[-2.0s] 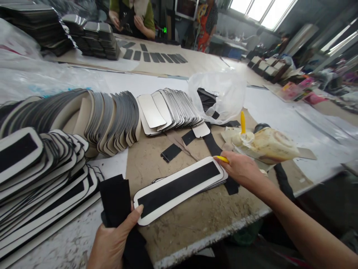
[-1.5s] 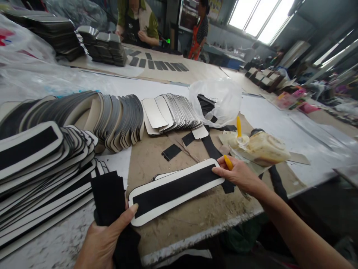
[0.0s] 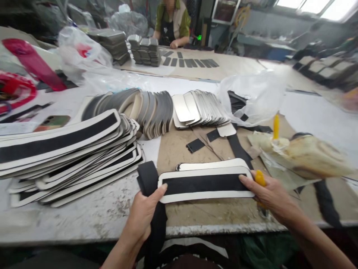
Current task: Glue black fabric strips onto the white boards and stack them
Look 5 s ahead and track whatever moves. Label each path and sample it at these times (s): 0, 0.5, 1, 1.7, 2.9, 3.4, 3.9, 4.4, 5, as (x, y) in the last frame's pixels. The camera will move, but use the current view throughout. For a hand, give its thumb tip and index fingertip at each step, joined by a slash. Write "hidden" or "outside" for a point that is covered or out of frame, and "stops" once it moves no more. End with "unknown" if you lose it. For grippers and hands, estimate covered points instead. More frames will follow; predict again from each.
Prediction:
yellow-handled glue brush: (261, 187) (260, 179) (258, 177) (257, 177) (193, 140) (113, 105) (221, 151) (214, 171) (251, 171)
bunch of black fabric strips: (152, 194) (153, 184) (152, 186) (149, 185) (47, 186) (87, 182) (114, 179) (167, 174) (167, 174)
white board with black strip: (206, 185) (196, 186) (197, 186) (196, 187) (161, 160) (58, 142) (54, 145) stops
left hand: (168, 183)/(166, 176) (173, 184)/(164, 180) (172, 183)/(165, 177) (166, 183)/(162, 176) (74, 169)/(80, 171) unknown
right hand: (240, 179)/(248, 188) (239, 177)/(245, 186) (240, 174)/(240, 179) (241, 179)/(236, 179) (170, 138)/(180, 150) (103, 102)/(119, 113) (229, 127)/(217, 144) (220, 162)/(216, 165) (249, 167)/(247, 167)

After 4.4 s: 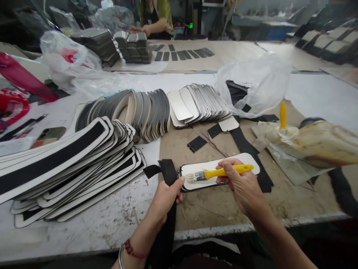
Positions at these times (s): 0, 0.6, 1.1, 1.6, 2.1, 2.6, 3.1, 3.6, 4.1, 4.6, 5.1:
yellow-handled glue brush: (218, 173) (260, 169) (252, 184) (242, 181) (200, 198) (224, 197) (232, 177) (198, 167) (195, 168) (242, 170) (234, 166)
bunch of black fabric strips: (169, 179) (169, 179) (168, 178) (169, 178) (162, 199) (176, 207) (159, 189) (165, 179) (171, 173) (155, 184) (152, 184)
white rounded board: (220, 170) (220, 170) (220, 170) (220, 170) (220, 170) (220, 170) (220, 170) (220, 170) (220, 170) (209, 176) (203, 180)
black fabric strip: hidden hidden hidden hidden hidden (204, 178) (236, 194) (216, 178) (216, 179) (206, 180) (203, 180)
left hand: (185, 176)/(181, 194) (186, 179)/(183, 194) (185, 180)/(183, 200) (185, 180)/(184, 194) (178, 197)/(182, 220) (196, 210)/(201, 226) (177, 188)/(175, 188) (183, 179)/(178, 180) (186, 175)/(181, 178) (173, 185)/(166, 186) (173, 184)/(166, 184)
right hand: (224, 162)/(221, 165) (257, 165)/(255, 164) (245, 179)/(240, 177) (237, 173)/(235, 178) (178, 195)/(187, 197) (211, 172)/(213, 180) (215, 181)/(225, 188) (191, 172)/(195, 175) (193, 174)/(197, 173) (231, 171)/(235, 175) (228, 168)/(233, 169)

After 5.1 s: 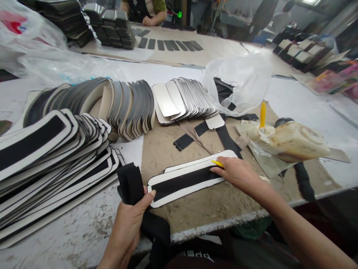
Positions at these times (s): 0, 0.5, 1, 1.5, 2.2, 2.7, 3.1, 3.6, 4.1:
yellow-handled glue brush: (219, 164) (223, 162) (256, 175) (255, 180) (267, 193) (260, 189) (259, 182) (312, 209) (283, 192)
bunch of black fabric strips: (132, 191) (132, 190) (128, 194) (125, 202) (132, 202) (133, 204) (135, 204) (135, 205) (133, 208)
white rounded board: (189, 181) (189, 180) (187, 184) (191, 189) (198, 193) (203, 184) (195, 181) (192, 182) (192, 186)
black fabric strip: (189, 181) (190, 180) (189, 186) (193, 192) (201, 196) (204, 187) (196, 185) (193, 183) (193, 187)
left hand: (156, 189)/(149, 189) (156, 187)/(150, 185) (153, 192)/(143, 185) (154, 199)/(144, 195) (155, 204)/(148, 190) (147, 192)/(153, 194) (160, 199)/(154, 195) (165, 201)/(155, 190) (164, 204)/(155, 195)
right hand: (213, 167)/(219, 167) (219, 164)/(223, 163) (235, 168)/(244, 178) (237, 175)/(245, 186) (251, 178)/(252, 188) (240, 176)/(244, 184) (251, 166)/(249, 179) (339, 187)/(298, 204) (283, 171)/(261, 187)

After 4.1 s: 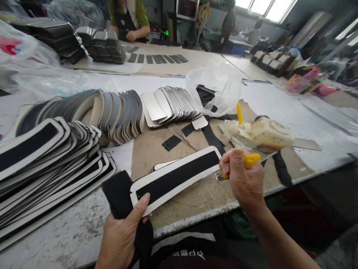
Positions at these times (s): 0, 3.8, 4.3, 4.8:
yellow-handled glue brush: (238, 166) (260, 115) (262, 118) (229, 139)
bunch of black fabric strips: (121, 199) hidden hidden (139, 179)
white rounded board: (177, 178) hidden hidden outside
black fabric strip: (177, 178) hidden hidden outside
right hand: (235, 149)/(225, 166) (254, 112)/(253, 116) (257, 117)/(257, 119) unknown

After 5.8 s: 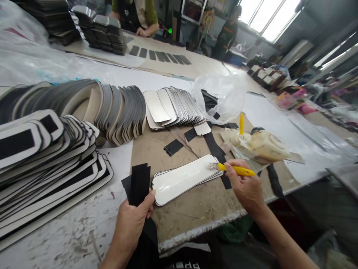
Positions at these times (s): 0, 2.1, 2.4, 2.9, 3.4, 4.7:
yellow-handled glue brush: (230, 169) (265, 190) (183, 205) (198, 204) (196, 177) (217, 168)
bunch of black fabric strips: (139, 191) (126, 192) (137, 217) (164, 228) (120, 199) (135, 187)
black fabric strip: hidden hidden hidden (183, 188) (193, 196) (182, 181)
left hand: (157, 189)/(152, 195) (138, 192)/(143, 202) (156, 211)/(162, 224) (180, 229)/(183, 240) (141, 195)/(139, 199) (149, 188)/(143, 201)
right hand: (227, 167)/(226, 166) (246, 185)/(237, 184) (161, 208)/(169, 207) (190, 183)/(191, 191) (183, 184)/(195, 191) (206, 171)/(209, 175)

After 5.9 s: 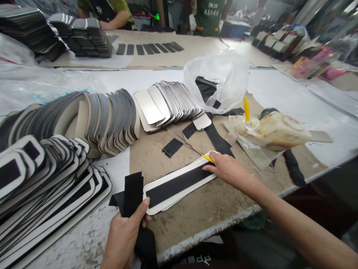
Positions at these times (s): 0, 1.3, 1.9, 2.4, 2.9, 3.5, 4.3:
yellow-handled glue brush: (210, 159) (236, 165) (246, 177) (246, 177) (244, 177) (247, 180) (247, 184)
bunch of black fabric strips: (133, 200) (123, 212) (121, 218) (126, 216) (125, 216) (119, 219) (123, 219)
white rounded board: (182, 183) (176, 213) (183, 217) (186, 213) (184, 209) (186, 219) (188, 217)
black fabric strip: (181, 184) (181, 192) (187, 194) (192, 192) (194, 191) (193, 196) (194, 195)
left hand: (151, 198)/(145, 208) (144, 211)/(139, 222) (144, 214)/(140, 225) (145, 213)/(144, 222) (146, 210)/(141, 219) (143, 215)/(140, 220) (145, 214)/(144, 213)
right hand: (206, 166)/(210, 162) (222, 163)/(233, 172) (231, 163)/(236, 173) (224, 166)/(230, 173) (224, 168)/(232, 176) (230, 171)/(223, 171) (226, 177)/(225, 174)

